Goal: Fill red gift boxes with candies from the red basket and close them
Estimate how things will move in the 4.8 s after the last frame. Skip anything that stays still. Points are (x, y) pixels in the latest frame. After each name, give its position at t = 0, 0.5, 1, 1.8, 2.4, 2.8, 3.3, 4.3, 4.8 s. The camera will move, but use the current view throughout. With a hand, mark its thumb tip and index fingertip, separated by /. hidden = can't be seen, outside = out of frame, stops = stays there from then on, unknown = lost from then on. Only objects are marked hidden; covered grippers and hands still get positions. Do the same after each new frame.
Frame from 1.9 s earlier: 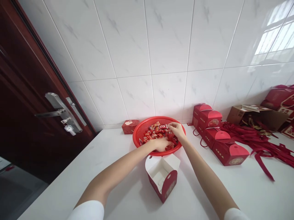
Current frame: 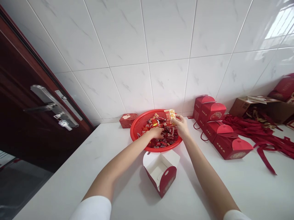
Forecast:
left hand: (162, 139)/(164, 134) (162, 132)/(166, 132) (162, 129)/(164, 128) (159, 141)/(163, 134) (164, 128)/(163, 123) (164, 119)/(162, 118) (160, 125)/(166, 119) (166, 119)/(166, 120) (161, 140)/(168, 136)
right hand: (170, 119)/(173, 117) (170, 118)/(172, 117) (170, 118)/(172, 117) (170, 119)/(171, 117) (170, 118)/(172, 117) (169, 119)/(171, 118) (165, 118)/(166, 119) (164, 124)/(165, 121) (170, 118)/(171, 115)

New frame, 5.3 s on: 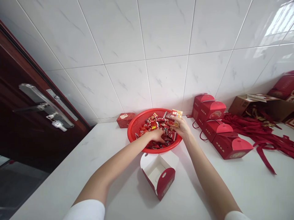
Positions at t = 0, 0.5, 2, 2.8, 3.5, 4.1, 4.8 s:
left hand: (164, 143)/(164, 139) (158, 133)/(162, 129) (162, 126)/(163, 125) (166, 143)/(171, 138) (159, 125)/(158, 127) (163, 148)/(167, 143) (160, 136)/(163, 134)

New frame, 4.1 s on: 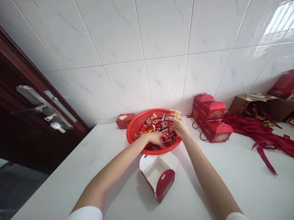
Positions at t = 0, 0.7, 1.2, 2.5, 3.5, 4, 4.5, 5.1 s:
bunch of wrapped candies with yellow snack packet: (173, 119) (173, 119) (173, 119) (171, 118) (166, 142) (158, 152) (161, 144) (160, 151)
left hand: (162, 149)/(167, 144) (159, 137)/(162, 134) (157, 119)/(157, 116) (155, 129)/(154, 123) (145, 189)/(150, 156) (144, 194)/(150, 156) (142, 197)/(154, 161) (148, 195)/(167, 183)
right hand: (168, 118)/(169, 116) (168, 118)/(168, 116) (167, 118)/(168, 116) (165, 120)/(166, 116) (164, 156)/(158, 144) (152, 167)/(152, 159) (156, 142)/(155, 142) (156, 147)/(156, 137)

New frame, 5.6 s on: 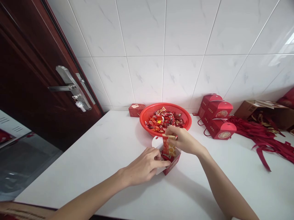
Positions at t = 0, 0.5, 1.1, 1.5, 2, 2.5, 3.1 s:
red gift box with round gold emblem: (168, 159) (167, 157) (168, 159) (171, 167) (170, 170) (172, 167) (233, 110)
bunch of wrapped candies with yellow snack packet: (169, 147) (164, 158) (164, 158) (164, 158) hidden hidden hidden
left hand: (158, 165)/(169, 167) (156, 155)/(162, 152) (159, 162)/(163, 150) (166, 164)/(167, 147) (166, 158)/(168, 152) (169, 168)/(174, 163) (167, 171)/(171, 165)
right hand: (171, 139)/(167, 138) (176, 139)/(179, 138) (182, 161)/(178, 159) (177, 185)/(174, 175) (178, 165)/(177, 160) (170, 181)/(171, 162) (229, 109)/(234, 104)

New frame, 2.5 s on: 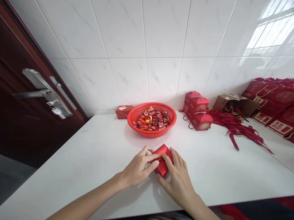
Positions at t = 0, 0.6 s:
red gift box with round gold emblem: (162, 161) (209, 104)
right hand: (160, 174)/(159, 156) (205, 104)/(208, 99)

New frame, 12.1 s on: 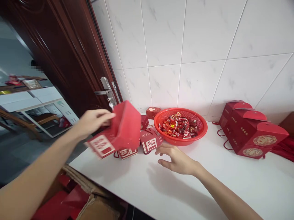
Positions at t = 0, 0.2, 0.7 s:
red gift box with white Good Luck label: hidden (129, 136) (129, 148)
right hand: (159, 162)/(155, 158) (161, 163)/(156, 158) (153, 162)/(146, 153)

